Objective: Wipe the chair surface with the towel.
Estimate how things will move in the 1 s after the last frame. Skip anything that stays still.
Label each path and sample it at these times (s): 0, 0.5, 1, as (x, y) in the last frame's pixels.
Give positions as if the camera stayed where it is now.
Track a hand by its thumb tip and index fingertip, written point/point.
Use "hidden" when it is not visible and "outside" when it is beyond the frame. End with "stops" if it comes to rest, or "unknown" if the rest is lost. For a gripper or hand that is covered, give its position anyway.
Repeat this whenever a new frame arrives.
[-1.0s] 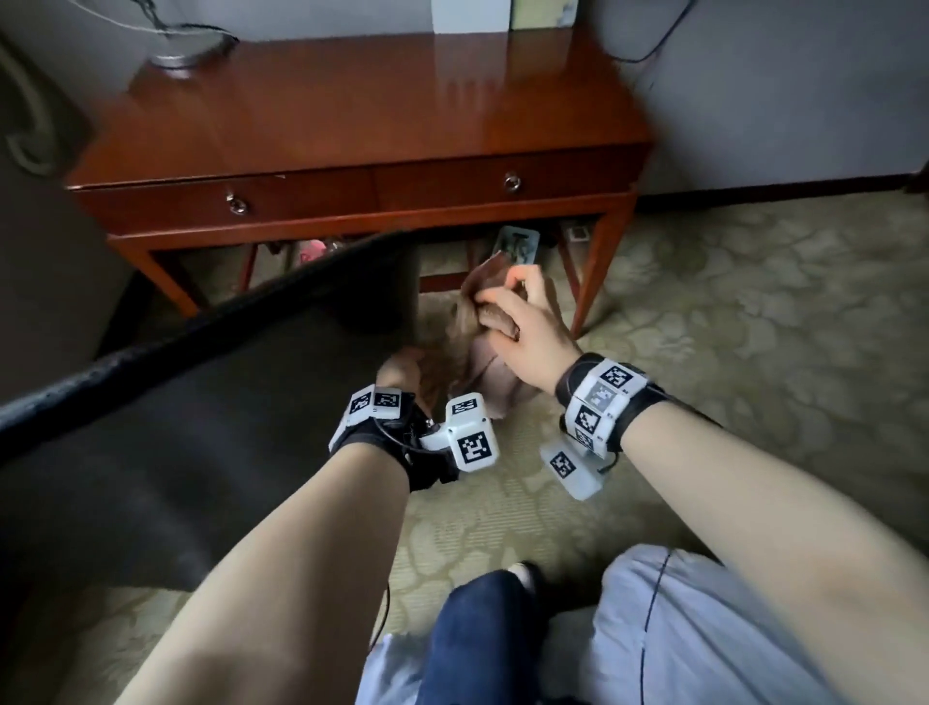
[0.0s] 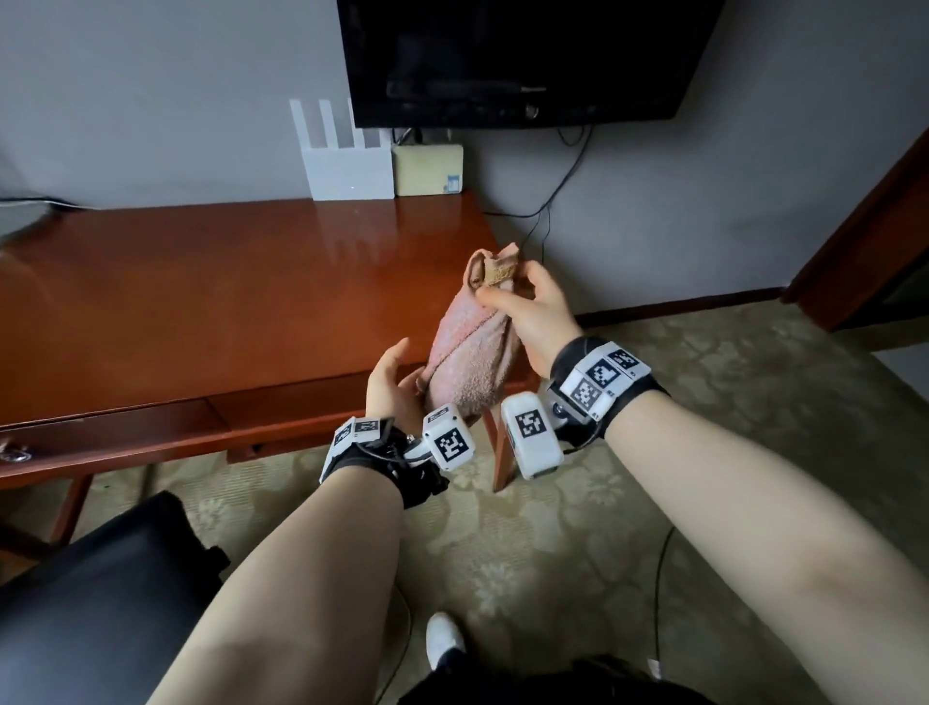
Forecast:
pink towel: (473, 337) (439, 258) (472, 285)
left hand: (424, 345)/(452, 368) (405, 258)/(423, 265) (444, 269)/(440, 279)
right hand: (476, 298)/(488, 275) (462, 220)/(454, 236) (493, 274)/(499, 292)

